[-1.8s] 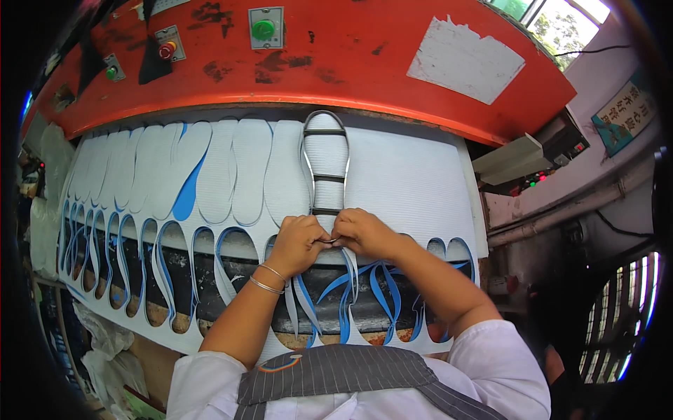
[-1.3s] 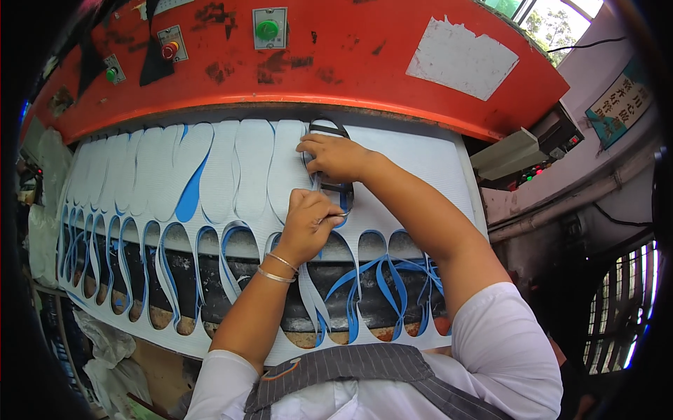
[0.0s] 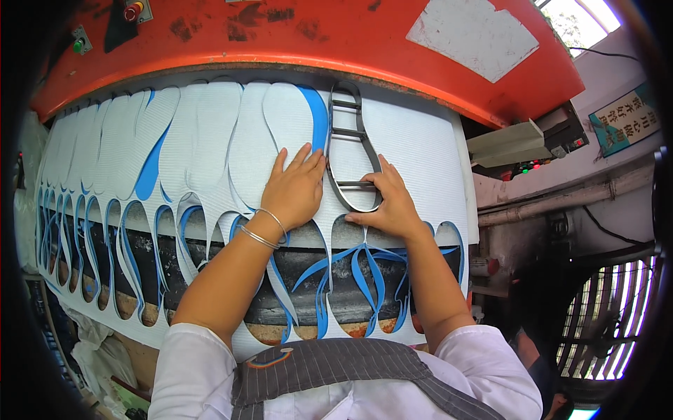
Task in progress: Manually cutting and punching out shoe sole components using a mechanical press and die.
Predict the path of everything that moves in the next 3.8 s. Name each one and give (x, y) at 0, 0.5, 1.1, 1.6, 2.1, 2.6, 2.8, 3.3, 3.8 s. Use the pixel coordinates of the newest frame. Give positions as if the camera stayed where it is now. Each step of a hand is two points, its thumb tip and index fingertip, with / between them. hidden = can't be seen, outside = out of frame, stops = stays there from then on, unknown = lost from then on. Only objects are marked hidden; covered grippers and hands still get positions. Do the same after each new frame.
sole-shaped metal cutting die: (352, 149) (354, 148) (348, 167) (348, 167) (348, 167) (348, 167) (340, 183) (348, 179) (359, 200)
white and blue foam sheet: (231, 210) (226, 200) (194, 219) (194, 219) (214, 231) (240, 252) stops
cut white foam sole: hidden hidden hidden hidden hidden (380, 203) (380, 203) (375, 196) (367, 219)
left hand: (317, 184)/(321, 157) (319, 179)/(323, 154) (48, 146)/(34, 148) (101, 214)/(95, 193) (272, 305)/(260, 306) (304, 295)/(288, 291) (335, 245)/(329, 231) (333, 253)/(330, 243) (352, 254)/(350, 251)
right hand: (350, 220)/(363, 180) (348, 214)/(366, 177) (192, 163)/(222, 98) (241, 251)/(264, 244) (282, 316)/(300, 297) (348, 244)/(349, 226) (332, 242)/(335, 233) (333, 248)/(339, 243) (369, 258)/(369, 251)

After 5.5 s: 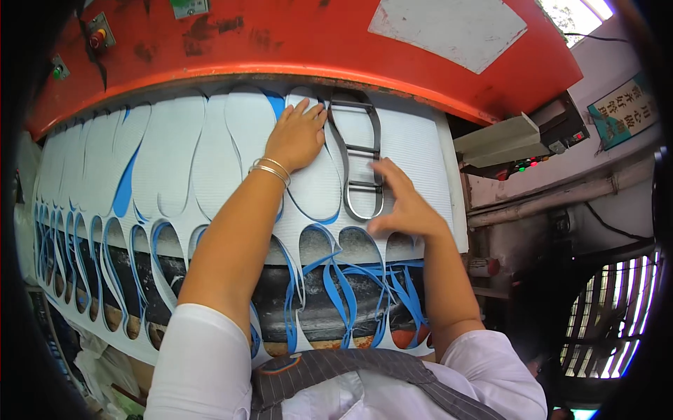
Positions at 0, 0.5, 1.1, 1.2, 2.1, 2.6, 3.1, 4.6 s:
sole-shaped metal cutting die: (357, 153) (363, 155) (351, 118) (351, 118) (351, 118) (351, 118) (348, 154) (435, 148)
white and blue foam sheet: (231, 220) (231, 215) (181, 134) (181, 134) (205, 173) (256, 238) stops
cut white foam sole: hidden hidden hidden hidden hidden (359, 127) (359, 150) (365, 142)
left hand: (319, 130)/(322, 111) (322, 121)/(323, 108) (64, 106)/(56, 100) unknown
right hand: (367, 229)/(372, 168) (360, 222)/(371, 180) (184, 72)/(207, 32) (156, 40)/(181, 11) (278, 247)/(287, 235) (364, 193)/(363, 178) (364, 230)/(366, 224) (424, 132)/(421, 122)

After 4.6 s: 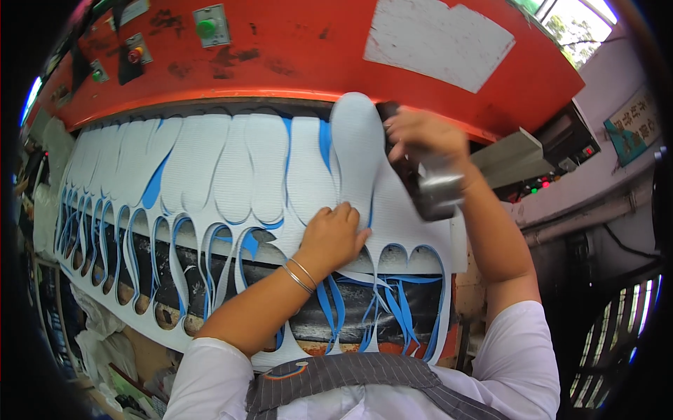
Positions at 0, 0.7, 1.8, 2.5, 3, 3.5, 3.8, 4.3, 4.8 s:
sole-shaped metal cutting die: (421, 166) (393, 176) (388, 177) hidden hidden (404, 150) (388, 176) (395, 209) (413, 228)
white and blue foam sheet: (252, 226) (252, 226) (190, 215) (199, 202) (232, 200) (243, 185) (218, 237) stops
cut white foam sole: (357, 160) (347, 175) (341, 182) stops
left hand: (369, 234)/(356, 214) (360, 171)/(367, 153) (265, 153)/(265, 130) (88, 145)/(86, 131) (267, 277)/(263, 275) (266, 297)/(240, 298) (362, 246)/(363, 234) (376, 265)/(381, 263) (410, 280)/(409, 273)
right hand: (402, 149)/(396, 140) (392, 147)/(409, 137) (384, 226)/(411, 174) (192, 134)/(202, 106) (274, 295)/(293, 265) (318, 301)/(314, 280) (382, 224)/(386, 211) (390, 269)/(391, 271) (419, 287)/(418, 278)

